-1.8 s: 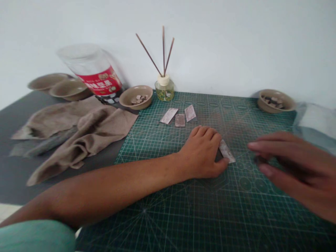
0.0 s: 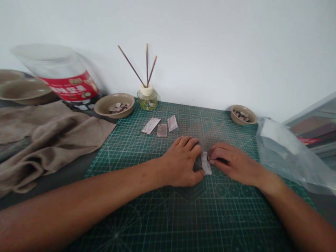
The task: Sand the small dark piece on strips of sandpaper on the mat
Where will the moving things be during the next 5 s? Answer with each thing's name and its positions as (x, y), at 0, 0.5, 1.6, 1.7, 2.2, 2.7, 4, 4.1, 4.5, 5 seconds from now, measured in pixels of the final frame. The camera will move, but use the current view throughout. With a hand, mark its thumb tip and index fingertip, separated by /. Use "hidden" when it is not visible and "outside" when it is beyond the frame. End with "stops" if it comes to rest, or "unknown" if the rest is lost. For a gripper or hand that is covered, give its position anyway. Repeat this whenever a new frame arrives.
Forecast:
small dark piece: (209, 158) (206, 169) (205, 158) (207, 160) (205, 166) (208, 164) (204, 166) (204, 167) (209, 164) (205, 169)
right hand: (212, 165)/(211, 169) (209, 169)/(208, 174) (209, 162)/(208, 167) (209, 165)/(208, 169) (209, 168)/(209, 172) (210, 167)/(210, 170) (208, 172)/(209, 177) (208, 173)/(208, 177) (212, 167)/(211, 171) (209, 173)/(209, 177)

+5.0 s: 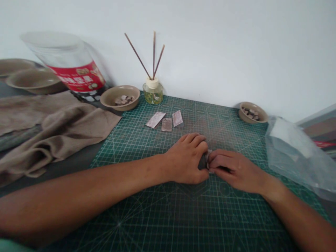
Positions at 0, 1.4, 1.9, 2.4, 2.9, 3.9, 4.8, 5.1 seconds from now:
small dark piece: (208, 166) (211, 154) (213, 166) (213, 161) (210, 167) (213, 156) (208, 156) (208, 160)
right hand: (212, 169)/(212, 174) (213, 161)/(212, 163) (215, 167)/(215, 171) (215, 163)/(214, 167) (214, 167)/(212, 171) (215, 161)/(212, 165) stops

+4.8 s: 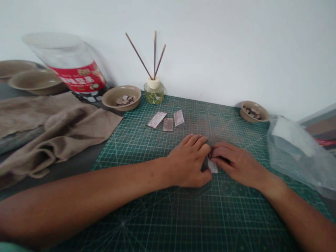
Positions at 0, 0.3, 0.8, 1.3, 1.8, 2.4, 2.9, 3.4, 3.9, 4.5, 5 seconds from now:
small dark piece: (211, 155) (210, 160) (215, 159) (212, 164) (213, 152) (211, 153) (216, 164) (215, 171) (211, 157) (213, 164) (214, 152)
right hand: (216, 160)/(214, 162) (216, 162)/(213, 165) (217, 162)/(216, 165) (216, 165)/(215, 168) (216, 160)/(214, 161) (217, 160)/(214, 163) (216, 167)/(216, 170) (217, 171)/(217, 175) (217, 163)/(216, 166) (218, 164)/(216, 168) (218, 160)/(218, 164)

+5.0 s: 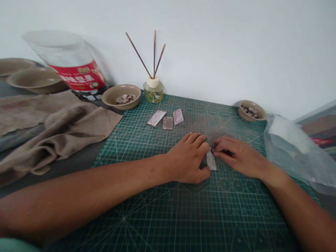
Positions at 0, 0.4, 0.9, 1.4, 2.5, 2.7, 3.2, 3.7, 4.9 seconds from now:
small dark piece: (213, 150) (219, 146) (217, 139) (199, 142) (189, 145) (188, 143) (189, 144) (196, 137) (206, 134)
narrow creased sandpaper strip: (211, 160) (212, 156) (233, 127) stops
wide pale sandpaper strip: (178, 116) (178, 116) (178, 116) (178, 116) (178, 116) (178, 116) (178, 116) (180, 117) (201, 174)
left hand: (210, 169)/(207, 152) (219, 165)/(217, 148) (213, 143)/(214, 135) (198, 149)/(204, 140) unknown
right hand: (217, 158)/(217, 162) (220, 150)/(222, 154) (221, 147)/(218, 150) (217, 149)/(213, 142) (189, 152)/(185, 138) (191, 150)/(185, 138) (190, 146)/(187, 146) (194, 137)/(192, 133) (206, 134)/(203, 130)

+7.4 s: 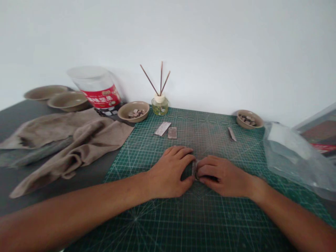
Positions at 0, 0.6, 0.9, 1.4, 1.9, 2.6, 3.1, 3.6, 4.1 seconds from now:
small dark piece: (196, 176) (196, 176) (195, 173) (193, 160) (195, 171) (194, 163) (195, 172) (197, 160) (195, 172)
right hand: (201, 181)/(198, 181) (200, 181)/(196, 183) (200, 177)/(195, 177) (197, 167)/(195, 169) (200, 172)/(197, 174) (199, 169)/(194, 170) (200, 172)/(198, 174) (201, 168)/(198, 171) (201, 172)/(197, 175)

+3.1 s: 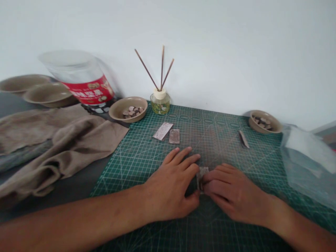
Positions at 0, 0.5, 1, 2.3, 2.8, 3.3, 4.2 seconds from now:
small dark piece: (202, 186) (204, 171) (201, 186) (207, 181) (199, 184) (205, 168) (207, 180)
right hand: (208, 187)/(205, 189) (209, 182)/(205, 185) (208, 187)/(204, 190) (208, 185)/(207, 189) (208, 185)/(205, 188) (210, 178)/(207, 181) (213, 183)/(209, 187)

